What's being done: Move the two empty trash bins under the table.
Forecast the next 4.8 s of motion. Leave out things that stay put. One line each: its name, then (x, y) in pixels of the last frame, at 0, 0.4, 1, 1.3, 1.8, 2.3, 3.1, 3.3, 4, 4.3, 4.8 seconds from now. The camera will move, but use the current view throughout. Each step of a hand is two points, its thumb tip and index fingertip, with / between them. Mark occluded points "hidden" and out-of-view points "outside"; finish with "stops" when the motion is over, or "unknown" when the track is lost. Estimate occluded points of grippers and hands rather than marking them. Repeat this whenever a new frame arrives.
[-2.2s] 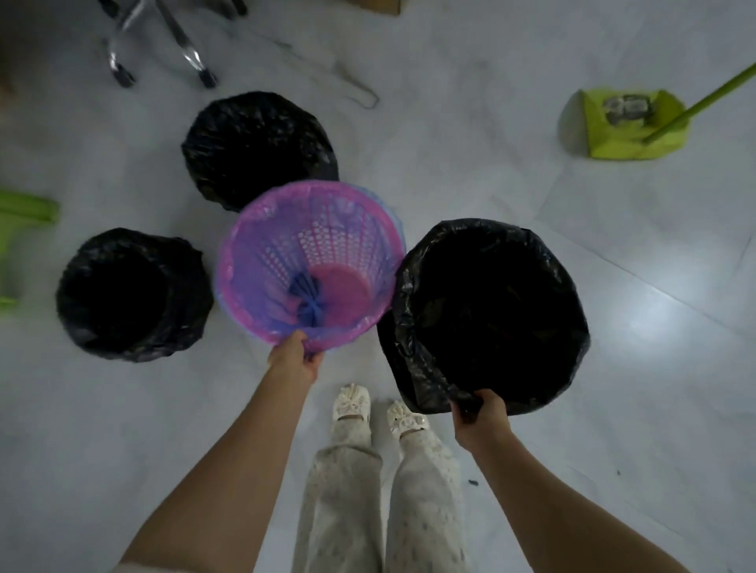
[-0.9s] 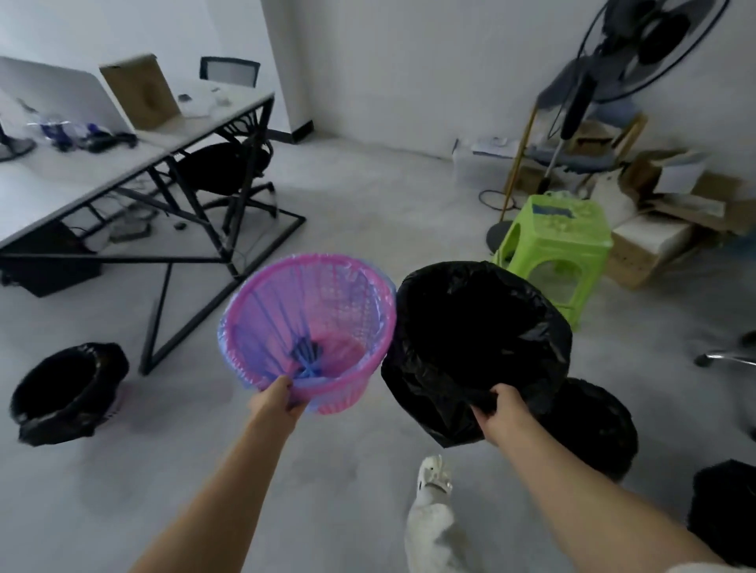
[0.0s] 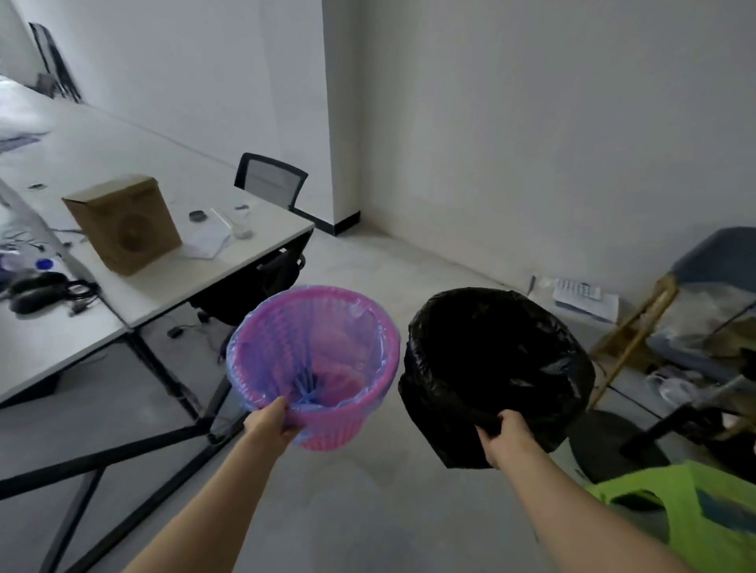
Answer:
pink basket bin with blue liner: (313, 360) (353, 283) (359, 269) (345, 284) (333, 308) (335, 286) stops
large bin with black liner: (496, 372) (462, 236) (424, 209) (403, 231) (389, 249) (400, 195) (359, 109) (344, 100) (277, 78) (244, 63) (194, 54)
left hand: (293, 398)/(286, 404) (350, 283)/(344, 291) (362, 264)/(358, 271) (355, 290)/(353, 289) (353, 306)/(352, 317) (365, 227)/(366, 229) (326, 128)/(324, 135) (309, 113)/(309, 120) (244, 79)/(244, 87) (211, 62)/(209, 70) (162, 51)/(163, 60)
right hand: (493, 409)/(497, 420) (463, 283)/(461, 295) (435, 245)/(439, 256) (414, 263)/(416, 271) (407, 282)/(406, 280) (418, 219)/(421, 223) (374, 122)/(376, 125) (354, 103)/(357, 110) (287, 73)/(290, 81) (259, 57)/(262, 64) (210, 48)/(214, 52)

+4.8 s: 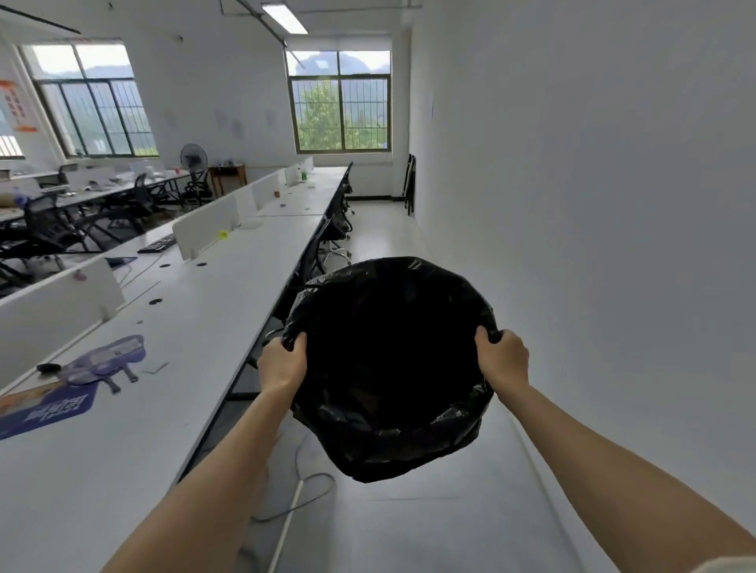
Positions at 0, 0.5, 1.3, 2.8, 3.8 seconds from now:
large bin with black liner: (390, 366) (337, 302) (341, 300) (341, 292) hidden
left hand: (298, 331)/(296, 349) (294, 309)/(295, 317) (317, 330)/(318, 333) (375, 270)/(375, 271) outside
right hand: (481, 326)/(487, 348) (396, 294)/(403, 304) (378, 319)/(384, 324) (394, 276)/(395, 280) outside

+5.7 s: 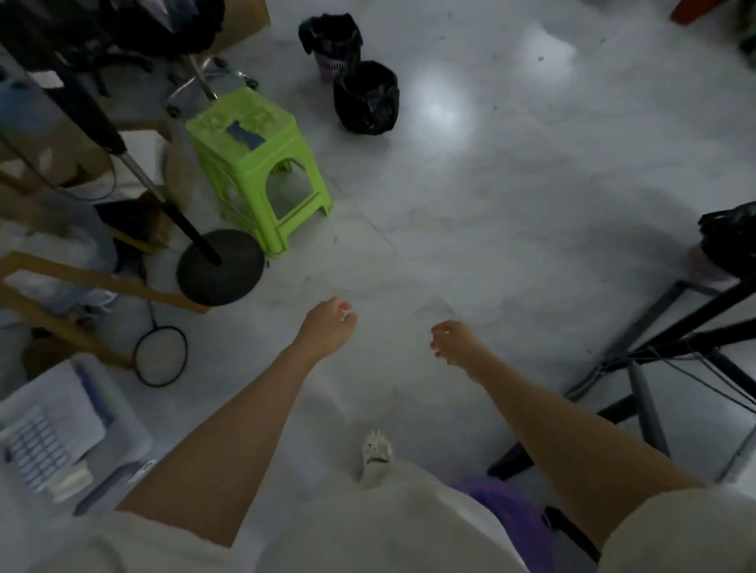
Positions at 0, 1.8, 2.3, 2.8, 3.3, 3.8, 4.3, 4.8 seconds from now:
bin with black liner and scraps inside: (366, 98) (366, 98) (373, 102) (396, 84) (423, 64) (484, 34) (527, 45) (505, 94)
lilac basket bin with black liner: (331, 44) (331, 44) (331, 44) (348, 27) (369, 7) outside outside outside
left hand: (352, 312)/(346, 306) (321, 24)/(323, 20) (336, 44)/(334, 60) unknown
right hand: (441, 340)/(436, 343) (347, 41)/(348, 35) (344, 89)/(346, 89) unknown

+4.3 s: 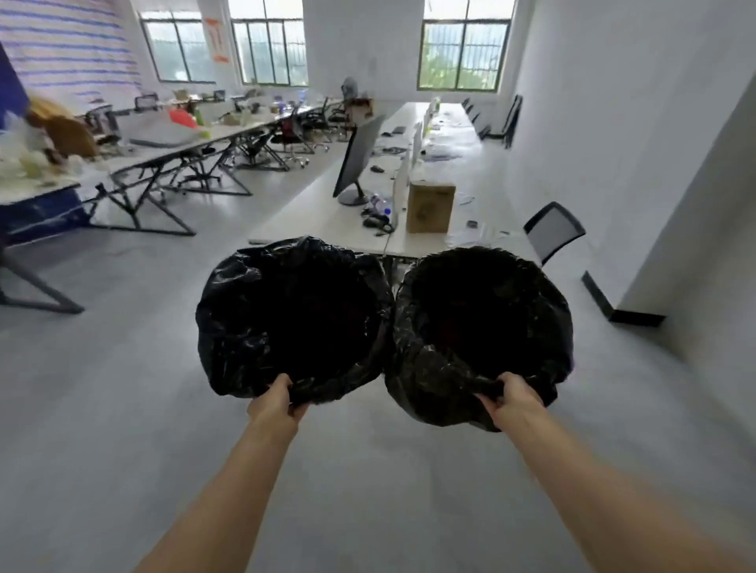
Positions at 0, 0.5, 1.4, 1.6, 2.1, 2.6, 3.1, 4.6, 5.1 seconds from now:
bin with black liner and scraps inside: (480, 334) (634, 236) (706, 164) (707, 147) (677, 150) (619, 141) (596, 133) (557, 103) (538, 103)
lilac basket bin with black liner: (295, 320) (483, 183) (613, 133) (620, 121) (617, 128) (567, 124) (554, 118) (527, 98) (509, 96)
left hand: (292, 383)/(285, 386) (461, 228)/(461, 230) (590, 162)/(582, 167) (598, 149)/(597, 149) (602, 149)/(594, 154) (556, 139)/(551, 144) (545, 129)/(541, 133) (520, 106)/(517, 108) (505, 103)/(502, 106)
right hand: (491, 380)/(500, 383) (631, 274)/(641, 282) (708, 187)/(708, 192) (710, 173)/(710, 171) (678, 166)/(674, 168) (624, 151)/(622, 152) (600, 141)/(599, 143) (556, 108)/(558, 111) (539, 108)/(541, 111)

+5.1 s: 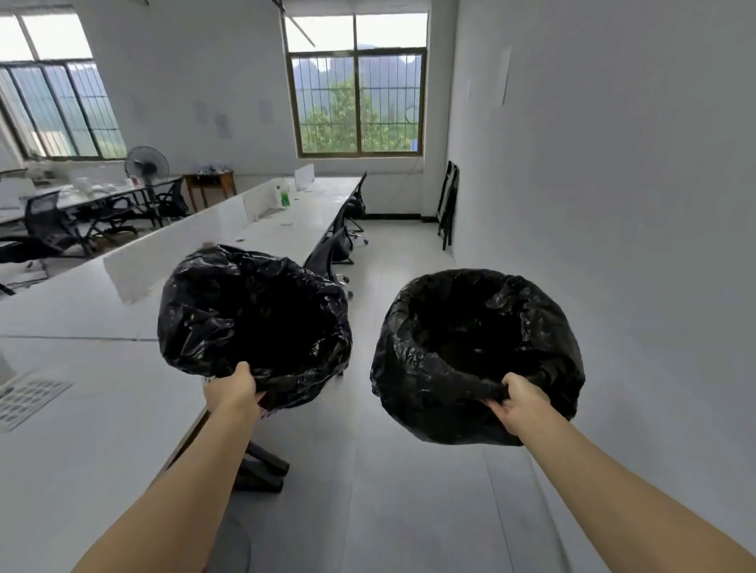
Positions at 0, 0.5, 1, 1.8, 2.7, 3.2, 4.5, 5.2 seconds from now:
bin with black liner and scraps inside: (477, 356) (467, 275) (435, 242) (414, 228) (393, 280) (394, 277) (398, 202) (402, 188)
lilac basket bin with black liner: (255, 327) (369, 267) (373, 254) (373, 237) (351, 290) (353, 287) (379, 215) hidden
left hand: (246, 366)/(234, 374) (356, 283)/(350, 290) (361, 259)/(358, 265) (364, 243)/(363, 245) (354, 295)/(352, 300) (363, 291)/(360, 298) (384, 203)/(383, 203) (391, 187)/(390, 188)
right hand: (491, 384)/(502, 383) (469, 280)/(474, 288) (433, 246)/(436, 249) (414, 232)/(416, 234) (393, 286)/(393, 287) (396, 281)/(397, 284) (410, 203)/(410, 203) (414, 190)/(413, 191)

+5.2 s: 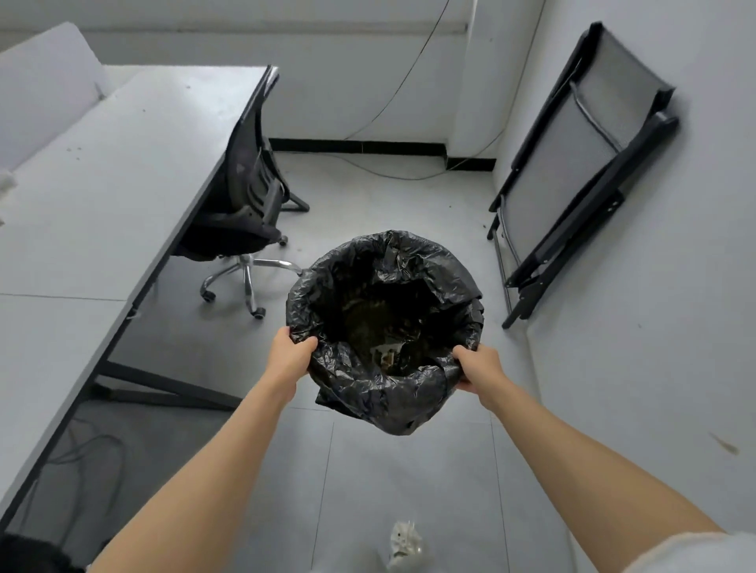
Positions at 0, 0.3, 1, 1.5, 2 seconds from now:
bin with black liner and scraps inside: (385, 331) (383, 248) (383, 128) (364, 120) (340, 153)
left hand: (312, 341)/(310, 335) (327, 256)/(329, 252) (345, 139)/(347, 132) (335, 130)/(337, 130) (317, 163)/(317, 165)
right hand: (453, 353)/(451, 350) (439, 259)/(437, 256) (417, 128)/(418, 130) (391, 113)/(393, 118) (362, 149)/(366, 155)

